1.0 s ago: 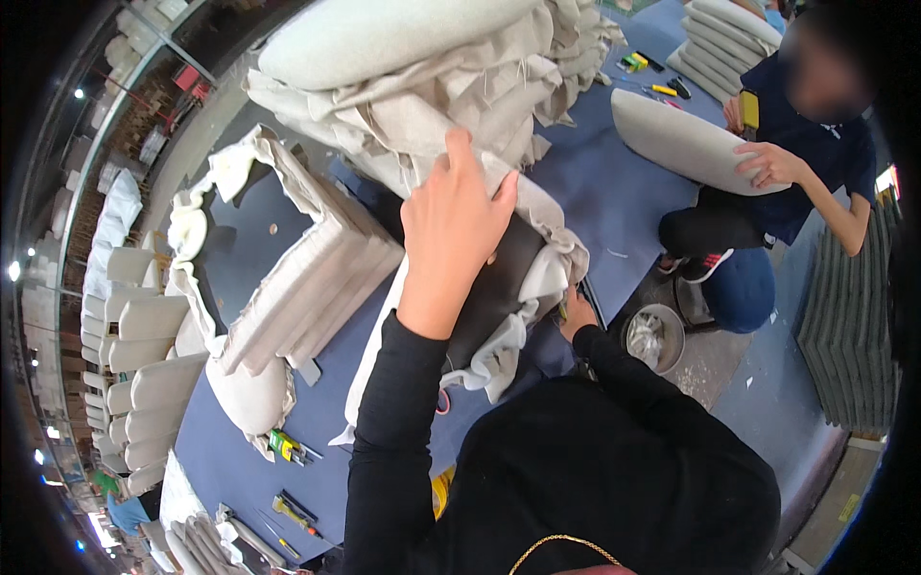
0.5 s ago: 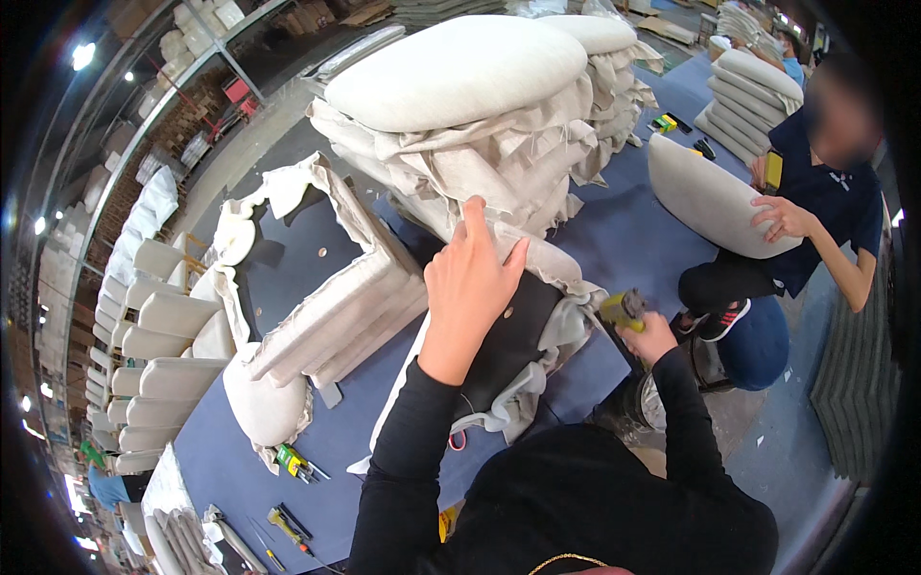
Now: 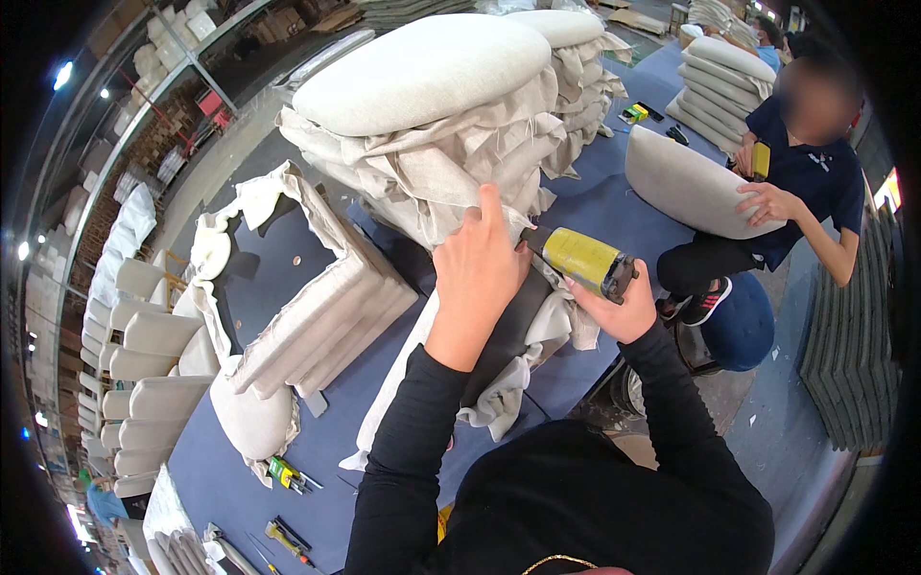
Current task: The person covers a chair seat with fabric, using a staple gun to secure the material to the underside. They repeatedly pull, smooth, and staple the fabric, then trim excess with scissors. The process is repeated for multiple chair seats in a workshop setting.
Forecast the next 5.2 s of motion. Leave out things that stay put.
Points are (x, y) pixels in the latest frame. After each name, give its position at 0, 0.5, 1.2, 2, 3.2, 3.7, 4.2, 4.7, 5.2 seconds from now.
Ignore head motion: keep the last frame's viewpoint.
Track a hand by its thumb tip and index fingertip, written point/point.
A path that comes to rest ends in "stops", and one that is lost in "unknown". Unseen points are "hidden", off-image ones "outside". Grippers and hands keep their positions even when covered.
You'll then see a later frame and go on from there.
fabric-covered chair seat: (489, 323) (492, 322) (429, 371) (473, 428) (467, 429) (525, 406) (460, 398) (441, 385) (460, 427)
yellow pneumatic staple gun: (583, 260) (586, 264) (600, 324) hidden hidden hidden (431, 431) stops
left hand: (520, 245)/(486, 195) (519, 252)/(489, 194) (397, 361)/(355, 317) (499, 498)/(490, 429) (494, 499)/(504, 462) (454, 451)/(442, 418) (447, 440)/(408, 384) (451, 415)/(400, 370) (429, 436)/(424, 443)
right hand: (567, 291)/(574, 266) (570, 298)/(578, 255) (593, 335)/(603, 319) (523, 344)/(503, 354) (518, 345)/(500, 360) (628, 306)/(617, 294) (572, 326)/(575, 309) (461, 399)/(467, 351) (512, 385)/(501, 326)

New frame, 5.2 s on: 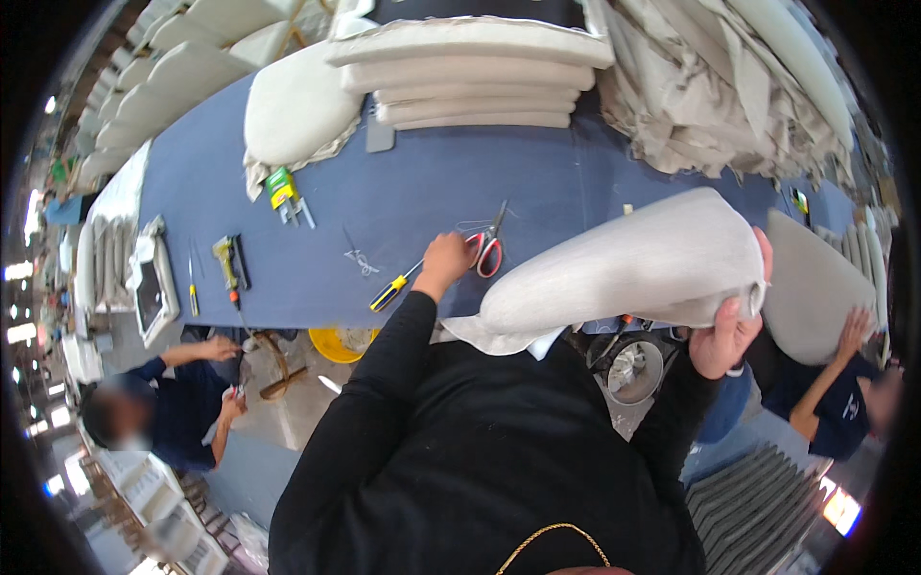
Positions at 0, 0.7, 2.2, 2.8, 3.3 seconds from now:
fabric-covered chair seat: (619, 280) (628, 225) (602, 216) (603, 224) (597, 219)
red and white handled scissors: (489, 244) (466, 206) (615, 295) (622, 296) (625, 288)
left hand: (478, 248)/(463, 251) (466, 233)/(464, 235) (608, 319)/(598, 305) (619, 322)/(617, 308) (637, 314)/(629, 300)
right hand: (737, 298)/(733, 242) (686, 212)/(671, 218) (678, 215)/(660, 211) (681, 247)/(663, 230) (675, 255)/(660, 242)

